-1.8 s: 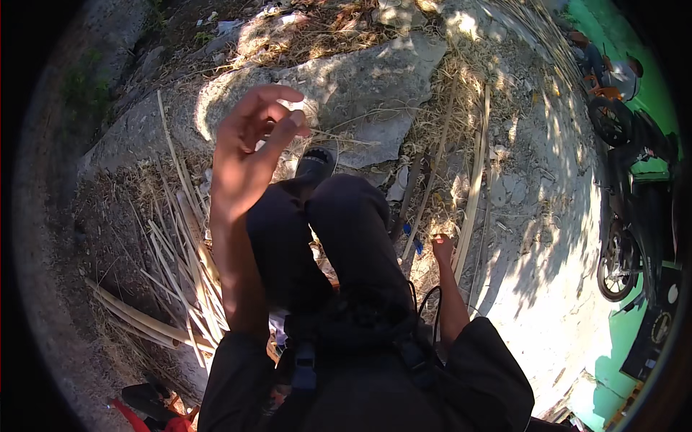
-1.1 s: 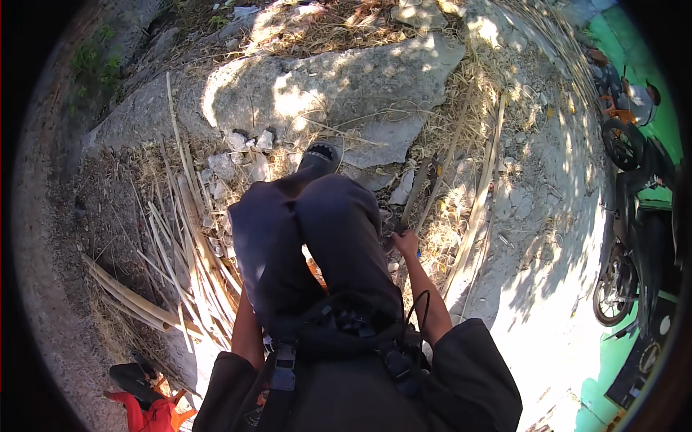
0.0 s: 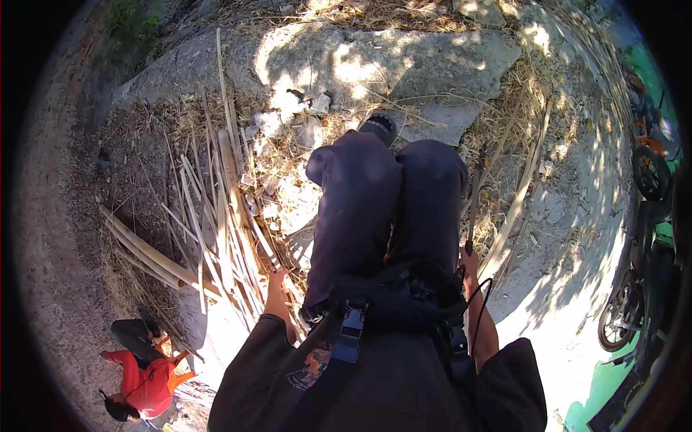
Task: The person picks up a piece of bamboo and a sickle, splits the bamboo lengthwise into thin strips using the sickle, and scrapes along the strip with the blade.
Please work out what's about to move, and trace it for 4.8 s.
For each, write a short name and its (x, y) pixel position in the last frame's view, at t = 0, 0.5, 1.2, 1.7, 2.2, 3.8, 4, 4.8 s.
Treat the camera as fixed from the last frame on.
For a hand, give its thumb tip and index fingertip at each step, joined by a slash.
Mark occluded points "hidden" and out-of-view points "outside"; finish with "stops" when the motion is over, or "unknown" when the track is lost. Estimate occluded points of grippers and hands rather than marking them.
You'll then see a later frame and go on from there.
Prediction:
thin bamboo sliver: hidden hidden hidden hidden hidden (238, 117) (246, 87) (486, 64)
left hand: (282, 260)/(269, 264) (293, 271)/(271, 271) (276, 272)/(272, 268) (294, 277)/(299, 277) (305, 318)/(309, 317) (271, 202)/(277, 188) (271, 179)/(283, 159) (305, 138)/(319, 123)
right hand: (461, 246)/(462, 253) (465, 247)/(466, 254) (459, 252)/(463, 257) (460, 250)/(463, 256) (458, 250)/(461, 255) (453, 248)/(457, 253) (454, 249)/(459, 255) (490, 211)/(501, 198)

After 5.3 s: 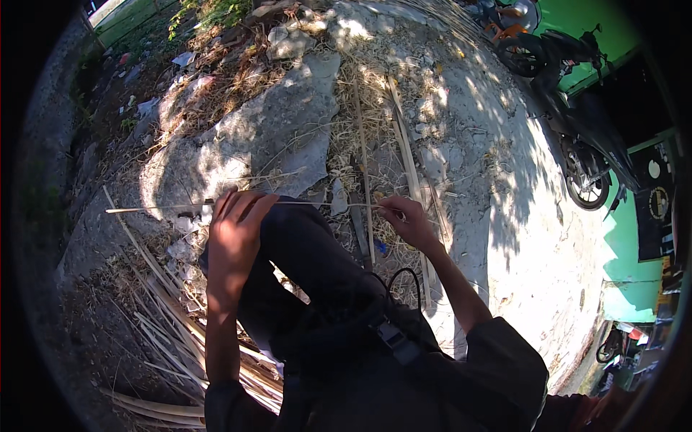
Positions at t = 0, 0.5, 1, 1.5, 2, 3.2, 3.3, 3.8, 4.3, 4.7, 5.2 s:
curved sickle with dark handle: (359, 229) (359, 229) (359, 229) (359, 229) (359, 229) (359, 229) (359, 229) (359, 229) (359, 229) (359, 229) (356, 212)
wide flat bamboo slat: (412, 178) (412, 178) (412, 178) (412, 178) (408, 191) (259, 114) (302, 126) (121, 117) (149, 126) (197, 98) (208, 105)
thin bamboo sliver: (283, 203) (441, 238) hidden hidden hidden hidden hidden hidden hidden hidden hidden
left hand: (255, 220)/(269, 198) (267, 211)/(264, 192) (273, 201)/(270, 189) (265, 208)/(260, 202) (264, 210)/(255, 201) (330, 199)/(328, 127) (274, 188)/(268, 140) (66, 159)/(73, 135) (86, 131)/(88, 123) (119, 86)/(112, 84) (126, 104)/(111, 99)
right hand: (381, 215)/(376, 205) (425, 257)/(420, 256) (430, 267)/(433, 260) (411, 275)/(416, 275) (429, 262)/(433, 263) (291, 116)/(272, 124) (248, 134)/(232, 147) (349, 153)/(349, 152) (357, 259)/(365, 253) (361, 249)/(372, 242) (364, 252)/(378, 239)

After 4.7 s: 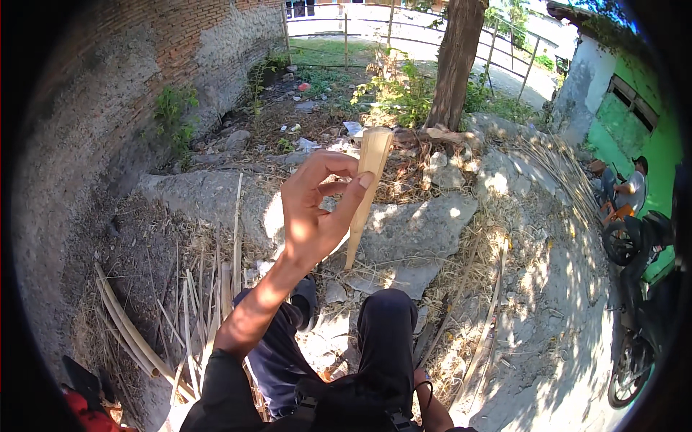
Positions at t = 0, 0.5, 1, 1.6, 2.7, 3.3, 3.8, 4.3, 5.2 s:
curved sickle with dark handle: (426, 337) (427, 334) (426, 339) (445, 335) (412, 177) (397, 185) (397, 184) (396, 183) (421, 174)
wide flat bamboo slat: (367, 189) (374, 200) (331, 171) (324, 160) (358, 192) (358, 200) (355, 199) (355, 194) (364, 179)
left hand: (364, 177)/(359, 170) (366, 192)/(359, 182) (321, 138)/(336, 131) (315, 127)/(351, 139) (334, 151)/(367, 191) (336, 158)/(374, 188) (335, 150)/(363, 188) (324, 150)/(372, 179) (370, 211)/(361, 234)
right hand: (406, 369)/(418, 369) (406, 373)/(424, 369) (411, 373)/(427, 372) (449, 368)/(455, 365) (410, 304)/(431, 282) (401, 304)/(423, 282) unknown

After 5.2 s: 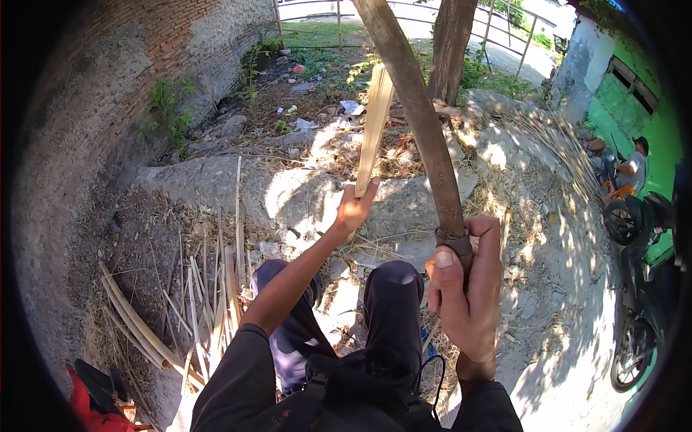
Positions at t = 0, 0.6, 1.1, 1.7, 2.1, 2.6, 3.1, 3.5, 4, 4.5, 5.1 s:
curved sickle with dark handle: (430, 140) (426, 118) (431, 123) (438, 122) (505, 133) (429, 123) (425, 112) (461, 113) (514, 137) (481, 98) (495, 118)
wide flat bamboo slat: (369, 151) (375, 135) (378, 135) (377, 134) (392, 117) (370, 135) (371, 132) (390, 134) (424, 153) (416, 150) (422, 147)
left hand: (377, 180)/(368, 204) (381, 165)/(375, 186) (384, 161)/(380, 181) (383, 158)/(381, 175) (392, 143)/(387, 164) (378, 162)/(372, 181) (382, 162)/(377, 180) (398, 195)/(389, 172) (397, 200)/(389, 208) (386, 194)/(387, 195) (398, 210)/(390, 198)
right hand: (438, 252)/(456, 233) (438, 248)/(445, 228) (442, 236)/(453, 218) (450, 240)/(458, 220) (487, 240)/(490, 219) (437, 242)/(448, 221) (437, 229)/(448, 212) (475, 207)/(465, 200) (522, 246)/(503, 234) (491, 247)/(487, 238) (501, 248)/(498, 236)

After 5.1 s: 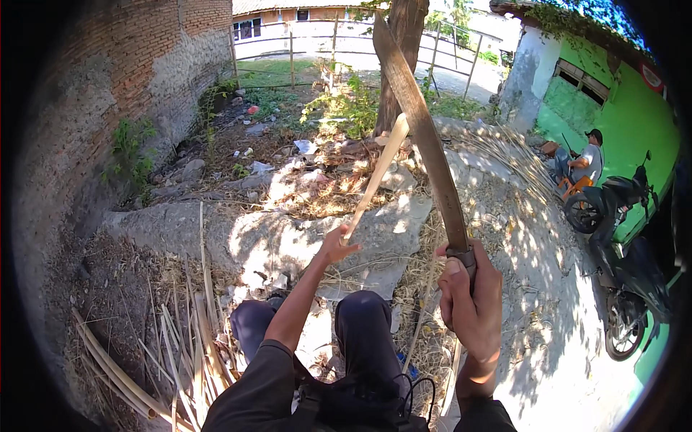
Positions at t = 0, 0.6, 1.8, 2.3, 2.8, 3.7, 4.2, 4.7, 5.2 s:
curved sickle with dark handle: (431, 153) (493, 114) (554, 86) (462, 121) (472, 126) (470, 127) (480, 127) (538, 104) (541, 110)
wide flat bamboo slat: (375, 181) (378, 169) (396, 143) (380, 162) (394, 159) (399, 163) (411, 164) (429, 144) (430, 147)
left hand: (358, 243)/(350, 233) (312, 271)/(305, 246) (308, 263)/(295, 239) (305, 268)/(291, 240) (309, 266)/(295, 232) (309, 263)/(295, 235) (315, 262)/(302, 230) stops
right hand: (449, 263)/(446, 253) (499, 132)/(484, 145) (566, 113)/(543, 118) (476, 146)/(465, 161) (483, 153)/(474, 170) (485, 156)/(476, 170) (494, 169)/(486, 183) (542, 157)/(526, 168) (557, 175)/(535, 183)

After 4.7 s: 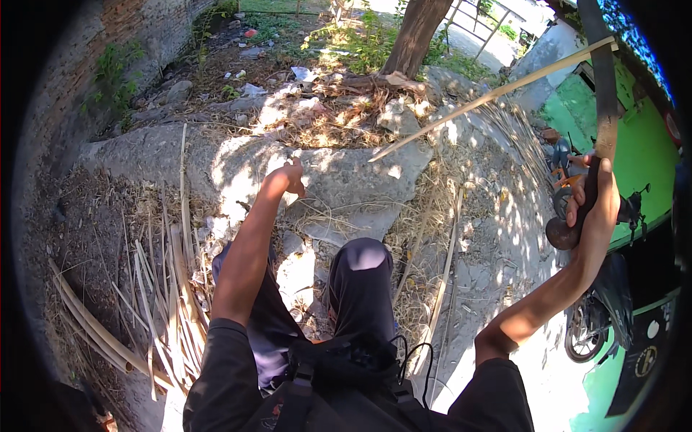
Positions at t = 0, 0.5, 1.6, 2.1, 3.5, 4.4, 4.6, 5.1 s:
curved sickle with dark handle: (607, 108) (612, 116) (512, 114) (499, 112) (473, 122) (426, 174) (477, 167) (523, 240)
wide flat bamboo slat: (487, 98) (489, 102) (446, 110) (444, 107) (422, 113) (380, 137) (435, 119) (477, 207)
right hand: (599, 157)/(577, 158) (611, 180)/(584, 176) (524, 153)/(506, 162) (503, 145)/(490, 157) (482, 156)/(472, 169) (444, 198)/(438, 213) (498, 201)/(485, 216) (552, 286)/(541, 298)

